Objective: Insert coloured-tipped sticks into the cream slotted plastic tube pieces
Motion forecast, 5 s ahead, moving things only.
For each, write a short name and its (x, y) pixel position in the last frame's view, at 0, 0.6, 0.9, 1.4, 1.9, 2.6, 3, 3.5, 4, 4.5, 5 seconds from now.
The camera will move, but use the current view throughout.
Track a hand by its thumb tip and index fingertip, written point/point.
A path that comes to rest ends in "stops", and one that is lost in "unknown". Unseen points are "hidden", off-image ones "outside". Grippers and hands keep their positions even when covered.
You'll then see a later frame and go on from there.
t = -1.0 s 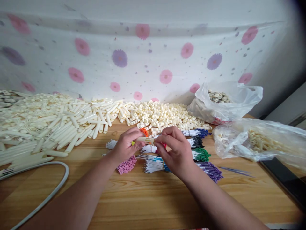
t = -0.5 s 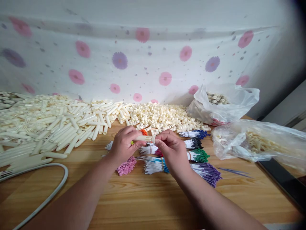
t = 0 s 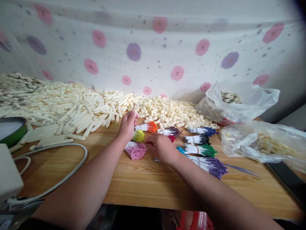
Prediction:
cream slotted plastic tube: (135, 111) (139, 117) (155, 128) (154, 127) (153, 125) (154, 135) (156, 133) (158, 130) (159, 128) (152, 121) (153, 125)
pink-tipped white stick: hidden hidden (151, 140) (157, 138) (159, 138) (179, 135) (169, 134) (169, 132) (170, 129) hidden hidden
left hand: (134, 110)/(138, 118) (140, 116)/(141, 123) (158, 134)/(153, 133) (160, 134)/(158, 137) (162, 135)/(161, 137) (162, 137)/(161, 138) (163, 136)/(160, 135) (159, 132)/(161, 131) (161, 131)/(159, 127) (155, 122)/(152, 124) (158, 128)/(157, 127)
right hand: (149, 143)/(146, 145) (149, 141)/(148, 142) (166, 137)/(164, 138) (168, 132)/(166, 131) (168, 133)/(168, 135) (190, 145)/(186, 144) (173, 140)/(170, 136) (174, 133)/(173, 133) (174, 132)/(171, 132) (180, 123)/(177, 120) (174, 128)/(171, 127)

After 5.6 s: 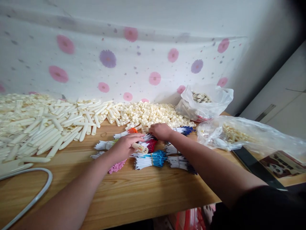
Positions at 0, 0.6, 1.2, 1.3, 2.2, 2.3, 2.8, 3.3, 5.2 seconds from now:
cream slotted plastic tube: (140, 148) (151, 134) (171, 141) (170, 140) (165, 150) (165, 149) (168, 150) (173, 143) (172, 150)
brown-tipped white stick: hidden (158, 142) (186, 150) (182, 153) (212, 157) (208, 157) (191, 153) (186, 145) hidden
left hand: (137, 146)/(146, 140) (158, 140)/(157, 140) (188, 149)/(182, 152) (188, 150)/(182, 152) (173, 144)/(172, 147) (172, 144)/(172, 146) (176, 146)/(173, 146) (175, 145)/(172, 138) (178, 155)/(171, 155)
right hand: (152, 133)/(152, 134) (169, 134)/(169, 136) (194, 147)/(187, 141) (194, 147)/(187, 143) (238, 169)/(239, 169) (226, 170)/(223, 171) (195, 156)/(190, 152) (191, 146)/(189, 147) (183, 148)/(180, 153)

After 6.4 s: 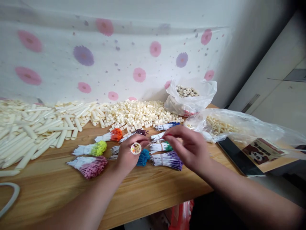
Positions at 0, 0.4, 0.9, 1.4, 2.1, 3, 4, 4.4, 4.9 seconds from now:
cream slotted plastic tube: (136, 148) (141, 151) (146, 145) (145, 140) (130, 126) (135, 135) (135, 141) (139, 146) (139, 145)
red-tipped white stick: (156, 141) (158, 161) (154, 148) (152, 141) hidden hidden hidden hidden hidden
light-blue-tipped white stick: hidden hidden hidden hidden hidden (149, 149) (151, 147) (167, 155) (152, 154)
left hand: (148, 142)/(149, 144) (148, 144)/(148, 148) (146, 148)/(150, 139) (145, 143)/(144, 138) (125, 128)/(135, 133) (132, 132)/(138, 138) (151, 146)/(151, 150) (146, 143)/(146, 147) (148, 143)/(146, 146)
right hand: (168, 141)/(165, 141) (175, 178)/(163, 182) (161, 149)/(154, 147) (159, 141)/(156, 144) (141, 157)/(142, 157) (156, 144)/(154, 146) (156, 141)/(157, 143) (182, 162)/(172, 171) (159, 160)/(152, 160)

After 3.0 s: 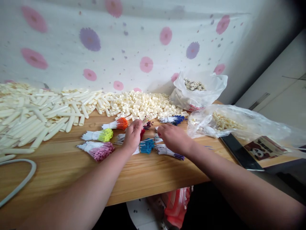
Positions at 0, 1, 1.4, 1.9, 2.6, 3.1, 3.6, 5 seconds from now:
cream slotted plastic tube: (142, 124) (143, 129) (146, 134) (147, 133) (151, 130) (151, 129) (150, 126) (155, 137)
light-blue-tipped white stick: (155, 138) (159, 135) (186, 138) (166, 139) (163, 132) (160, 130) (157, 126) hidden
left hand: (140, 120)/(145, 127) (159, 134)/(158, 139) (153, 132)/(153, 136) (156, 132)/(154, 135) (148, 132)/(152, 126) (152, 134)/(150, 126) (151, 130)/(146, 124) (154, 138)/(159, 145)
right hand: (162, 134)/(160, 136) (165, 130)/(166, 132) (200, 146)/(193, 151) (173, 145)/(167, 144) (171, 136)/(163, 133) (167, 131)/(165, 133) (167, 129)/(161, 129) (204, 150)/(201, 150)

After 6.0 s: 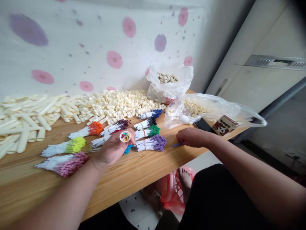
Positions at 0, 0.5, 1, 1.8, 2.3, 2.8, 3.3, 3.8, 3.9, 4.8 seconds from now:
cream slotted plastic tube: (125, 137) (129, 140) (128, 140) (129, 133) (122, 148) (118, 141) (129, 146) (134, 145) (137, 145) (123, 141)
purple-tipped white stick: hidden hidden hidden hidden hidden hidden hidden (152, 149) (152, 147) (147, 142)
purple tweezers: (178, 144) hidden hidden (185, 109) (175, 144) stops
left hand: (124, 139)/(133, 145) (128, 139)/(133, 145) (128, 139)/(132, 144) (124, 136)/(131, 139) (144, 144)/(142, 148) (140, 139)/(141, 138) (146, 146)/(146, 146) (147, 144)/(149, 145) (150, 148)/(151, 149) (132, 134)/(131, 139)
right hand: (185, 142)/(181, 145) (168, 144)/(170, 143) (143, 141)/(138, 142) (166, 120)/(164, 118) (179, 139)/(175, 141) (154, 140)/(155, 142) (154, 139)/(153, 139) (168, 136)/(168, 141) (161, 140)/(160, 145) (168, 146)/(162, 146)

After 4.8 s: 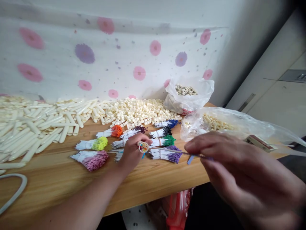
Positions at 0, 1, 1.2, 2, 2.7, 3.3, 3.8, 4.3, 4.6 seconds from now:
cream slotted plastic tube: (142, 146) (146, 149) (146, 149) (151, 146) (151, 140) (148, 138) (156, 139) (154, 134) (154, 137)
purple-tipped white stick: (176, 151) (157, 155) (158, 155) (158, 149) (157, 140) hidden hidden hidden hidden
left hand: (151, 141)/(150, 146) (152, 143)/(150, 148) (152, 142)/(150, 147) (153, 151)/(154, 140) (152, 142)/(148, 139) (159, 140)/(155, 145) (169, 142)/(168, 145) (164, 141)/(162, 143) (165, 143)/(163, 149)
right hand: (196, 158)/(193, 158) (164, 165)/(160, 165) (165, 163)/(161, 164) (166, 151)/(159, 150) (163, 143)/(159, 145) (172, 139)/(171, 140) (173, 136)/(171, 137) (179, 137)/(179, 142) (171, 140)/(168, 137)

